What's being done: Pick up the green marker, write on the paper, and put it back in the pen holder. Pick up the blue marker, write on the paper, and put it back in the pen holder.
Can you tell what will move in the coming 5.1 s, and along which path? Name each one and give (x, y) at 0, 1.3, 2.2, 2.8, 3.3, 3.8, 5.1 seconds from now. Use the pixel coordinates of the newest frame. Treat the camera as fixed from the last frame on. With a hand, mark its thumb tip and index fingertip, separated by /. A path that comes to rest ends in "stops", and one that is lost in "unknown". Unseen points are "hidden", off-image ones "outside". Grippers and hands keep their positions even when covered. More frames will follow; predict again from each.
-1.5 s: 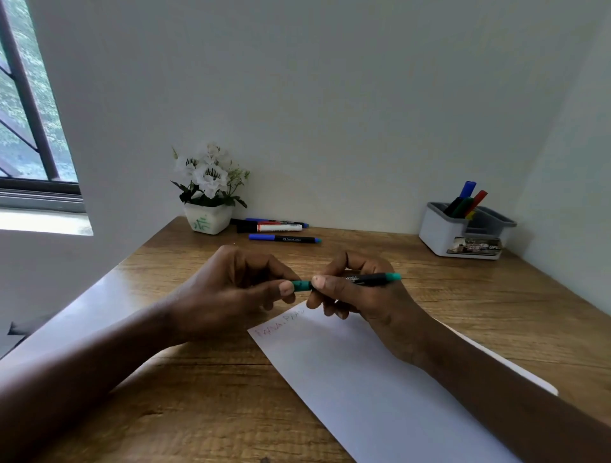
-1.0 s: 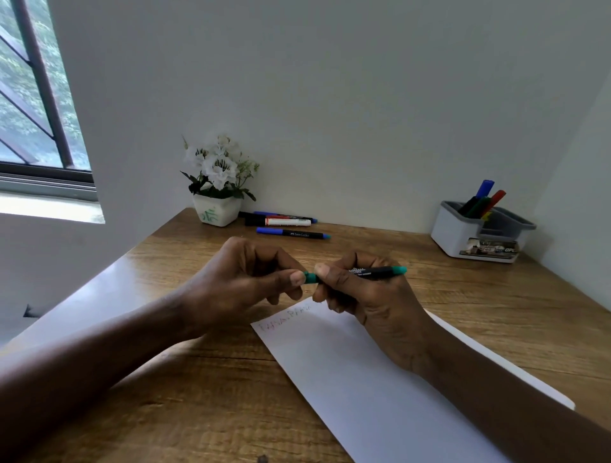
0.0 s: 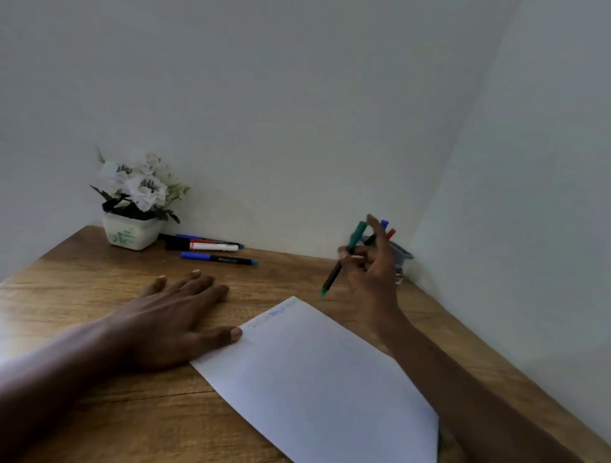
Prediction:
green marker: (344, 258) (413, 248) stops
blue marker: (219, 259) (219, 259) (215, 256) (279, 296) (275, 300) (271, 303) (307, 311)
blue marker cap: (195, 256) (195, 256) (199, 255) (258, 291) (250, 296) (247, 295) (218, 295)
left hand: (237, 330)/(231, 283) (239, 326)/(236, 280) (242, 328)/(238, 284) (238, 296)/(240, 257) (239, 301)/(244, 285) (238, 294)/(239, 285) (232, 328)/(213, 276)
right hand: (343, 249)/(367, 215) (418, 244)/(425, 221) (220, 256)/(220, 251) (274, 301)/(270, 291) (267, 304)/(260, 294) (268, 304)/(259, 286) (275, 301)/(261, 316)

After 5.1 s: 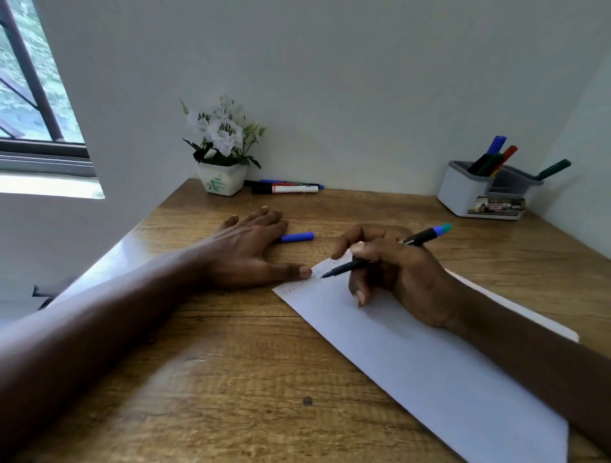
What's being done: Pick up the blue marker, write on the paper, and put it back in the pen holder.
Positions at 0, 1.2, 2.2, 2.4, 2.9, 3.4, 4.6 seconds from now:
blue marker: (387, 251) (325, 253) (325, 254) (324, 256) (329, 252) (336, 247) (343, 241)
right hand: (350, 240)/(336, 256) (296, 279)/(301, 288) (293, 277)/(302, 289) (293, 281)/(300, 290) (296, 276)/(305, 287) (299, 267)/(311, 282) (302, 259)/(317, 274)

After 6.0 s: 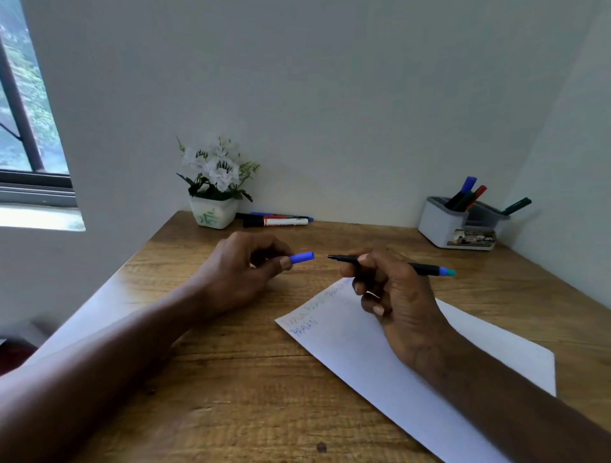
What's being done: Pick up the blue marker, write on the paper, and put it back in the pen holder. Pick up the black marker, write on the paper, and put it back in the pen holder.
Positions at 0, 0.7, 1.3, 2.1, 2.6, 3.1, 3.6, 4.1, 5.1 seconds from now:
blue marker: (393, 265) (371, 267) (379, 249) (467, 219) (524, 186) (514, 194) (499, 211) stops
blue marker cap: (300, 258) (323, 269) (329, 234) (498, 195) (547, 169) (540, 182) (504, 209) stops
black marker with white barrel: (275, 221) (275, 221) (275, 221) (275, 221) (275, 221) (275, 221) (275, 221) (275, 221) (347, 217)
black marker cap: (253, 221) (253, 221) (253, 221) (253, 221) (253, 221) (253, 221) (253, 221) (253, 221) (322, 207)
left hand: (289, 260)/(296, 258) (309, 267)/(318, 270) (326, 257)/(325, 241) (331, 303)/(332, 268) (325, 304)/(333, 267) (327, 307)/(331, 266) (330, 303)/(334, 267) (328, 304)/(331, 270) (333, 288)/(327, 228)
right hand: (358, 260)/(347, 260) (337, 258)/(339, 267) (348, 234)/(338, 235) (467, 213)/(511, 158) (540, 175)/(538, 167) (526, 183)/(533, 172) (520, 196)/(512, 180) (383, 211)/(377, 209) (362, 228)/(351, 222)

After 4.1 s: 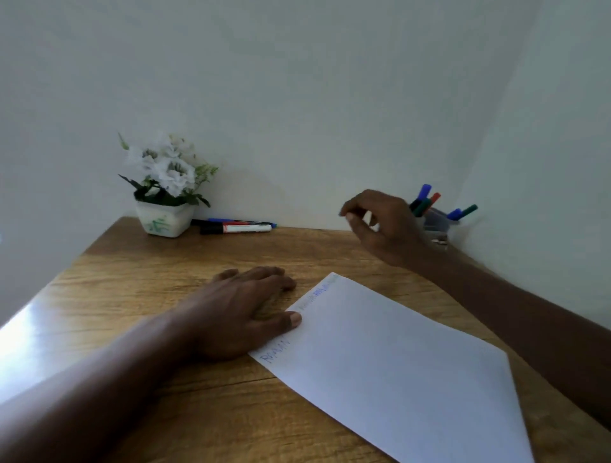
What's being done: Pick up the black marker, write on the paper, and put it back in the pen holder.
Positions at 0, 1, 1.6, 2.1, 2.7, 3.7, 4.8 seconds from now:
black marker with white barrel: (236, 228) (314, 221) (326, 271) (342, 282) (349, 285) (353, 285) (345, 293)
black marker cap: (211, 228) (289, 211) (297, 267) (315, 277) (319, 278) (274, 285) (265, 286)
left hand: (300, 314)/(301, 277) (305, 298)/(296, 233) (285, 269)/(291, 250) (302, 278)/(306, 258) (303, 275)/(310, 258) (276, 288)/(270, 274) (287, 315)/(272, 265)
right hand: (352, 215)/(345, 213) (330, 232)/(319, 226) (323, 280)/(310, 262) (319, 284)/(316, 287) (316, 283)/(325, 289) (322, 274)/(307, 237) (294, 310)/(305, 316)

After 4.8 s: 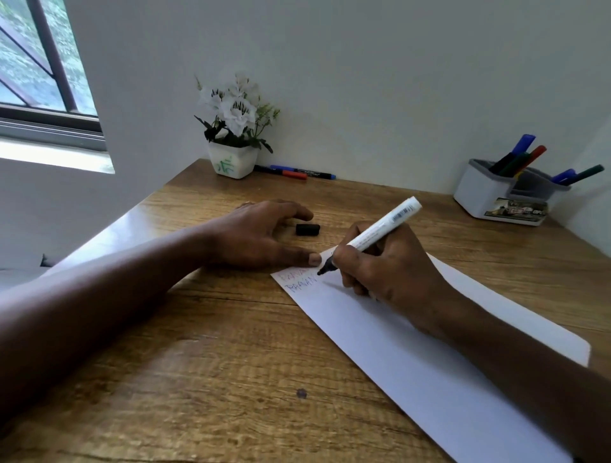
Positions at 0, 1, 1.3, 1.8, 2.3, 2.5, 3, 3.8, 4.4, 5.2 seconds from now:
black marker with white barrel: (372, 234) (373, 231) (368, 235) (371, 235) (373, 233) (382, 227) (382, 230) (384, 231) (410, 213) (396, 217)
black marker cap: (307, 229) (307, 229) (307, 229) (307, 229) (307, 229) (307, 229) (307, 229) (307, 229) (308, 229) (341, 222)
left hand: (322, 258)/(318, 212) (321, 255)/(317, 213) (323, 257)/(317, 215) (321, 257)/(316, 216) (321, 257)/(316, 216) (322, 257)/(316, 216) (321, 257)/(317, 217) (321, 257)/(315, 217) (314, 237)/(319, 222) (327, 229)/(338, 219)
right hand: (326, 251)/(337, 259) (331, 244)/(344, 258) (323, 249)/(339, 259) (321, 248)/(340, 258) (330, 242)/(345, 256) (338, 237)/(349, 251) (338, 240)/(351, 251) (342, 241)/(353, 253) (374, 215)/(364, 214) (377, 208)/(359, 223)

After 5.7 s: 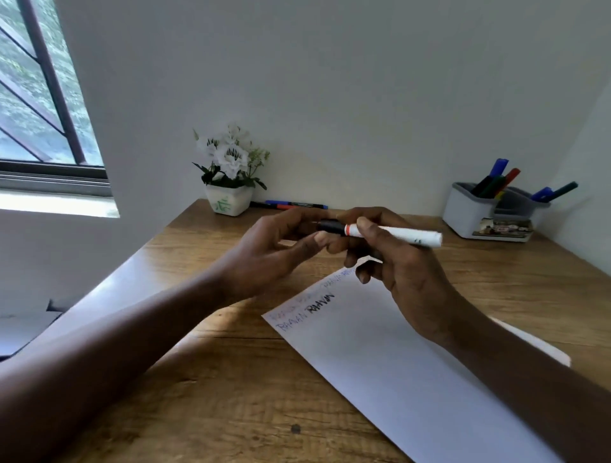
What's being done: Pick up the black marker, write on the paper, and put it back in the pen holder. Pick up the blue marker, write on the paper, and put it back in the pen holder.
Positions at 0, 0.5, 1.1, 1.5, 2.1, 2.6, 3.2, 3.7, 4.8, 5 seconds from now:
black marker with white barrel: (380, 233) (368, 247) (606, 135) (537, 178) (535, 187) (532, 194) stops
black marker cap: (330, 226) (383, 208) outside (545, 167) (541, 179) (538, 191) stops
blue marker: (297, 204) (297, 204) (297, 204) (297, 204) (297, 204) (297, 204) (336, 202) (341, 236) (345, 250) (383, 239)
blue marker cap: (277, 202) (277, 202) (277, 202) (277, 202) (277, 202) (277, 202) (320, 193) (314, 225) (321, 245) (301, 246)
left hand: (327, 239)/(332, 221) (326, 275)/(311, 248) (328, 274)/(323, 248) (325, 269)/(322, 251) (328, 274)/(321, 248) (318, 271)/(332, 254) (318, 270)/(335, 258) (304, 244)/(306, 203) (303, 246)/(303, 236) (289, 251)/(290, 237)
right hand: (359, 225)/(342, 223) (375, 227)/(366, 226) outside (550, 174)/(543, 158) (534, 160)/(535, 124) (326, 194)/(316, 191) (353, 212)/(352, 207) (363, 249)/(349, 232) (347, 251)/(330, 234) (377, 237)/(356, 207)

